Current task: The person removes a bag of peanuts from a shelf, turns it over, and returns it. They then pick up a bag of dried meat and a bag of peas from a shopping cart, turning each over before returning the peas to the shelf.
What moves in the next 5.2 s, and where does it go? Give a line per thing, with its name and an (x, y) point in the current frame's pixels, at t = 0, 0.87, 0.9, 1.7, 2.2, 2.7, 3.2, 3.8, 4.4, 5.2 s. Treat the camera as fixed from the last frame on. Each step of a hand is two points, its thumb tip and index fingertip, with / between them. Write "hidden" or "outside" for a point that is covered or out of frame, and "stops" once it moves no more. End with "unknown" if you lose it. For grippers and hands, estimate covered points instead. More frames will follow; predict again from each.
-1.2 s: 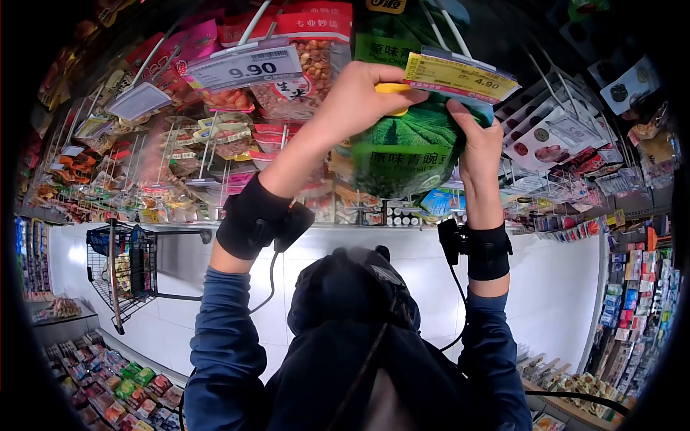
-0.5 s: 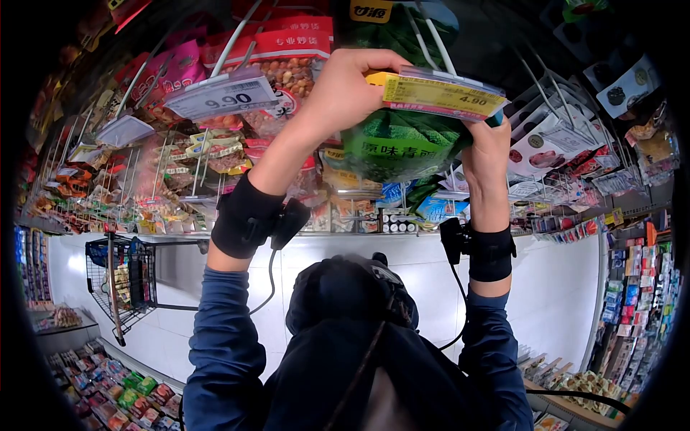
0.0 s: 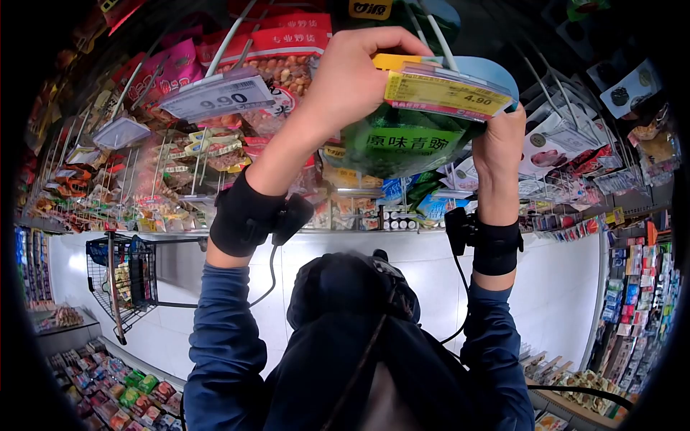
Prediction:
green bag of peas: (416, 119) (415, 115) (413, 114) (403, 92) (399, 79) (398, 70) stops
left hand: (426, 78)/(425, 62) (400, 66)/(404, 46) (394, 66)/(399, 45) (343, 154)/(348, 151) (348, 133)/(347, 147) (346, 143)/(350, 135) (354, 151)/(357, 141) (343, 166)/(349, 149) (319, 179)/(325, 163) unknown
right hand: (478, 90)/(474, 80) (462, 81)/(459, 73) (463, 83)/(458, 74) (444, 128)/(440, 131) (445, 112)/(442, 106) (450, 114)/(443, 112) (465, 119)/(454, 112) (462, 147)/(445, 132) (446, 183)/(428, 171) (457, 210)/(437, 196)

